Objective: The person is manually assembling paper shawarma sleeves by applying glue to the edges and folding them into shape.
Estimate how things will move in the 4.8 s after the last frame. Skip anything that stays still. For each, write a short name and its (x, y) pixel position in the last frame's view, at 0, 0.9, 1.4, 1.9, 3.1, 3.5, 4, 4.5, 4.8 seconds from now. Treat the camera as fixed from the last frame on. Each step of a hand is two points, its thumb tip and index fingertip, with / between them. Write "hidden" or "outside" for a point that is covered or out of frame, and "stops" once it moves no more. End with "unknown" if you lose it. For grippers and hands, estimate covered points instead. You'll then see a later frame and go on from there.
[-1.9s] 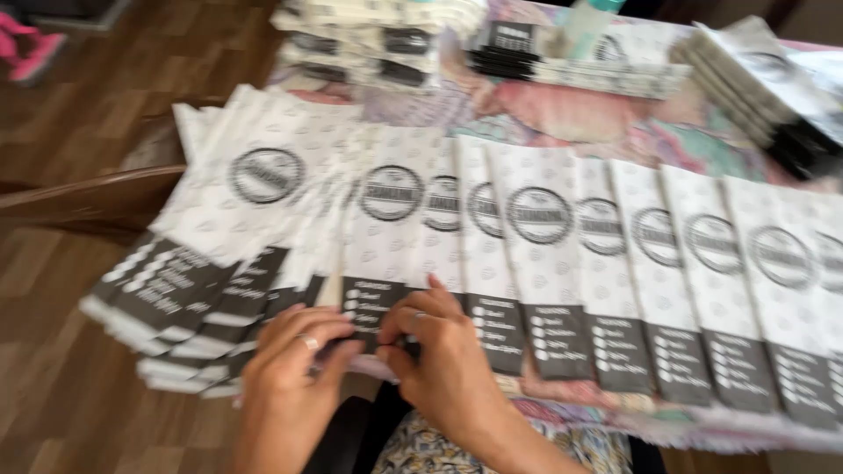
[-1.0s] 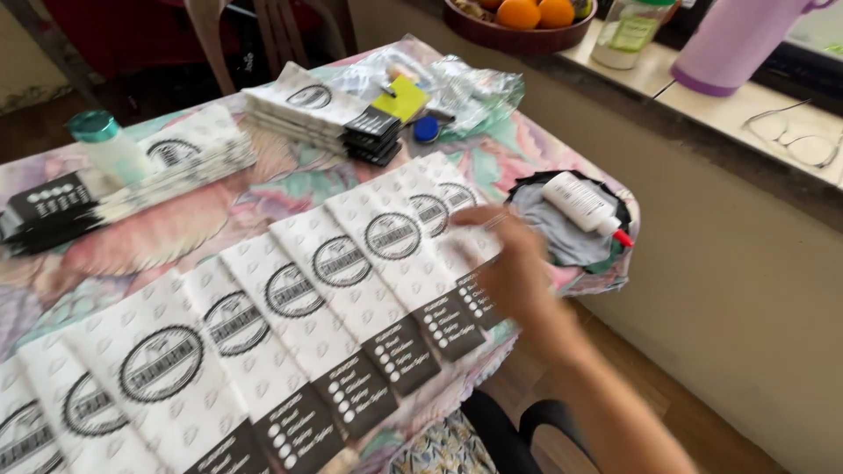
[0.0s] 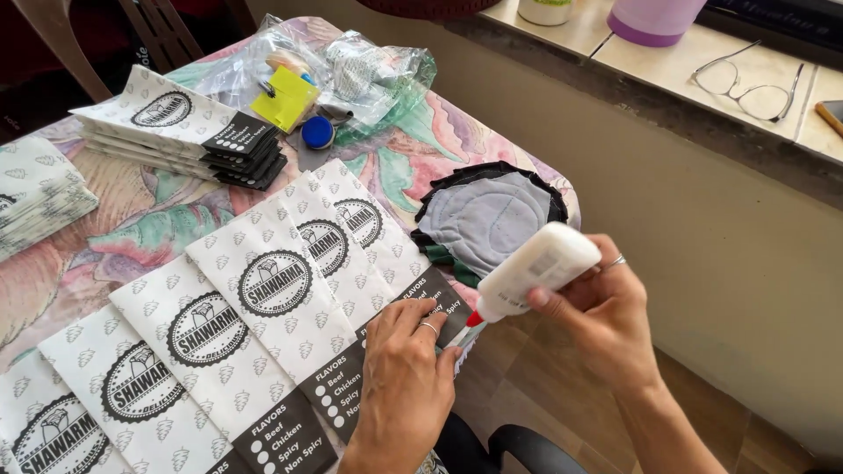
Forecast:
white glue bottle with red tip: (533, 273) (524, 284) (527, 283) (506, 299) (514, 305) (468, 336) (471, 333) (502, 315) (457, 340)
left hand: (458, 348)/(442, 313) (457, 356)/(442, 315) (462, 343)/(443, 317) (433, 332)/(438, 316) (411, 370)/(403, 349) (424, 402)/(400, 351) (421, 401)/(404, 352) (412, 372)/(403, 352) (391, 369)/(401, 351)
right hand: (535, 297)/(554, 254) (521, 309)/(546, 270) (526, 309)/(550, 269) (506, 320)/(529, 281) (524, 324)/(546, 285) (470, 360)/(486, 309) (476, 356)/(497, 309) (506, 340)/(532, 295) (463, 362)/(483, 312)

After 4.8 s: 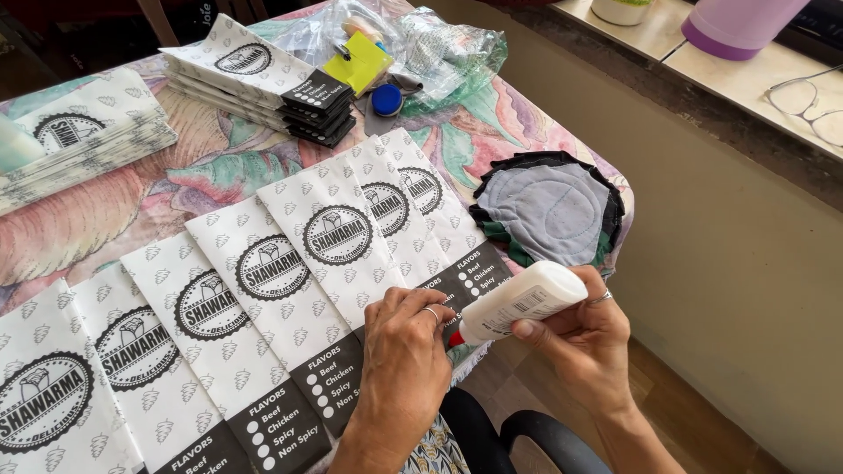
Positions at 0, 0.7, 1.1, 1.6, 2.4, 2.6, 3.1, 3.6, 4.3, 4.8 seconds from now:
white glue bottle with red tip: (520, 303) (542, 289) (537, 299) (470, 340) (493, 327) (521, 320) (501, 325) (514, 321) (411, 379) (429, 367)
left hand: (438, 329)/(449, 314) (434, 326)/(449, 311) (405, 365)/(399, 346) (420, 401)/(402, 340) (422, 383)/(402, 341) (418, 375)/(404, 344) (394, 368)/(403, 342) (368, 390)/(360, 369) (377, 439)/(350, 384) (350, 410)/(351, 384)
right hand: (517, 327)/(541, 284) (541, 315)/(565, 277) (541, 325)/(565, 282) (470, 370)/(493, 309) (492, 360)/(514, 300) (522, 352)/(554, 296) (501, 355)/(521, 307) (520, 348)/(548, 299) (413, 410)/(432, 343) (428, 400)/(449, 341)

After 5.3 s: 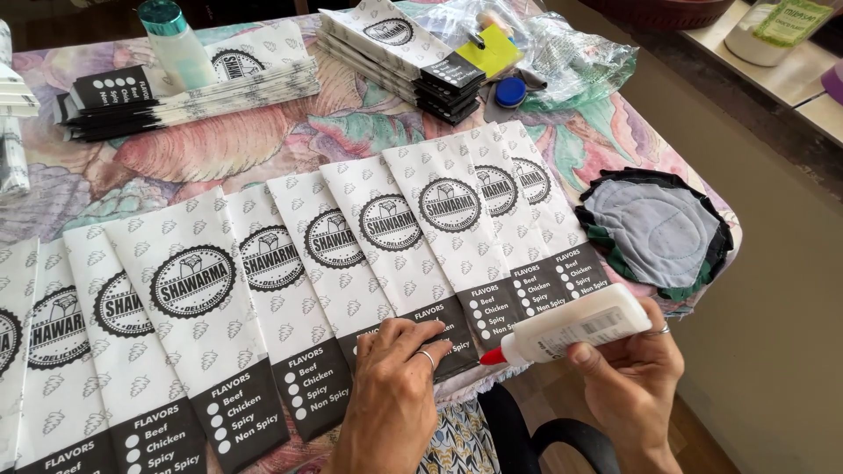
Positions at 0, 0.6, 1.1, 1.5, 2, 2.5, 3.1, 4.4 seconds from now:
white glue bottle with red tip: (572, 328) (479, 354) (489, 352) (472, 356) (513, 339) (427, 366) (438, 363) (457, 352)
left hand: (431, 360)/(443, 343) (399, 422)/(390, 366) (403, 410)/(392, 371) (383, 386)/(388, 367) (368, 390)/(389, 362) (343, 437)/(331, 388) (341, 423)/(335, 391) (304, 413)/(326, 386)
right hand: (574, 354)/(608, 292) (476, 385)/(504, 327) (487, 384)/(509, 333) (472, 387)/(502, 332) (518, 369)/(549, 317) (428, 397)/(455, 338) (438, 400)/(464, 339) (462, 383)/(489, 330)

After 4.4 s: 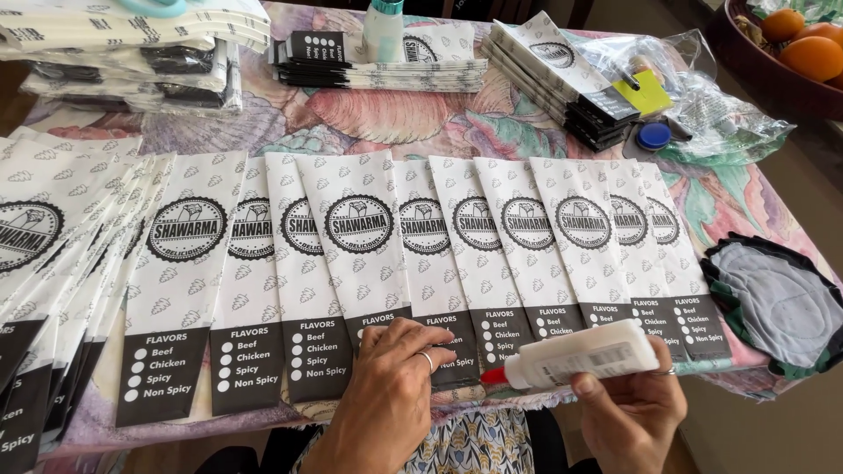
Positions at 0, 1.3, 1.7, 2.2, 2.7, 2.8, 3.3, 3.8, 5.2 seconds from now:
white glue bottle with red tip: (577, 357) (504, 363) (443, 369) (503, 357) (381, 365) (358, 367) (428, 362) (416, 364) (360, 355)
left hand: (427, 368)/(451, 350) (390, 388)/(386, 371) (361, 392)/(383, 366) (334, 377)/(341, 359) (317, 422)/(319, 371) (315, 425)/(315, 374) (324, 391)/(319, 367) (295, 389)/(316, 365) (257, 406)/(254, 376)
right hand: (580, 386)/(613, 346) (504, 393)/(541, 341) (443, 398)/(475, 352) (507, 387)/(540, 335) (374, 398)/(408, 347) (354, 398)/(387, 346) (421, 391)/(458, 343) (411, 398)/(442, 345) (351, 390)/(385, 342)

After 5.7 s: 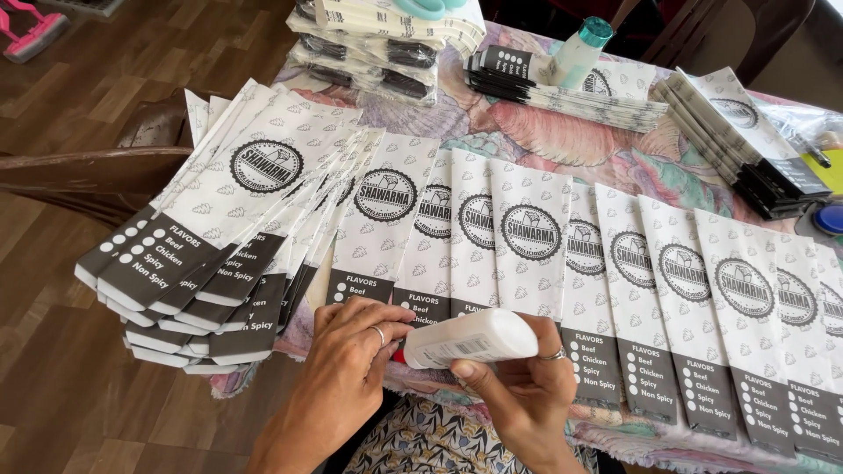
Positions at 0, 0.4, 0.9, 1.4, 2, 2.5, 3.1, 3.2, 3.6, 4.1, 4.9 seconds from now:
white glue bottle with red tip: (468, 340) (534, 347) (434, 321) (432, 313) (390, 310) (523, 313) outside outside outside stops
left hand: (392, 356)/(411, 330) (383, 350)/(411, 326) (342, 343)/(346, 311) (341, 343)/(345, 314) (312, 336)/(344, 317) (313, 334)/(347, 305) (682, 351)/(704, 345) (824, 404)/(834, 393) outside outside (834, 444)/outside
right hand: (459, 368)/(493, 333) (527, 371)/(564, 343) (423, 349)/(458, 316) (414, 343)/(445, 312) (376, 340)/(413, 296) (538, 334)/(560, 315) outside outside outside outside outside

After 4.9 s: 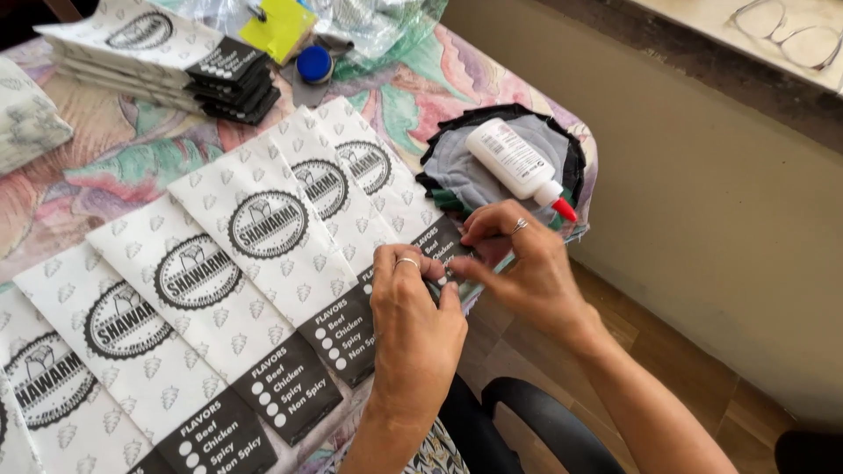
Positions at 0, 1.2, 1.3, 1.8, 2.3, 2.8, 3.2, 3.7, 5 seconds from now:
left hand: (450, 286)/(440, 275) (467, 271)/(449, 265) (461, 278)/(449, 269) (442, 293)/(447, 275) (411, 330)/(413, 302) (421, 340)/(407, 315) (414, 338)/(410, 337) (399, 327)/(402, 333) (409, 329)/(398, 311)
right hand: (449, 264)/(471, 237) (463, 252)/(471, 244) (468, 251)/(473, 244) (469, 251)/(471, 245) (481, 265)/(456, 257) (449, 314)/(438, 306) (457, 310)/(445, 309) (432, 300)/(442, 307) (417, 306)/(429, 286)

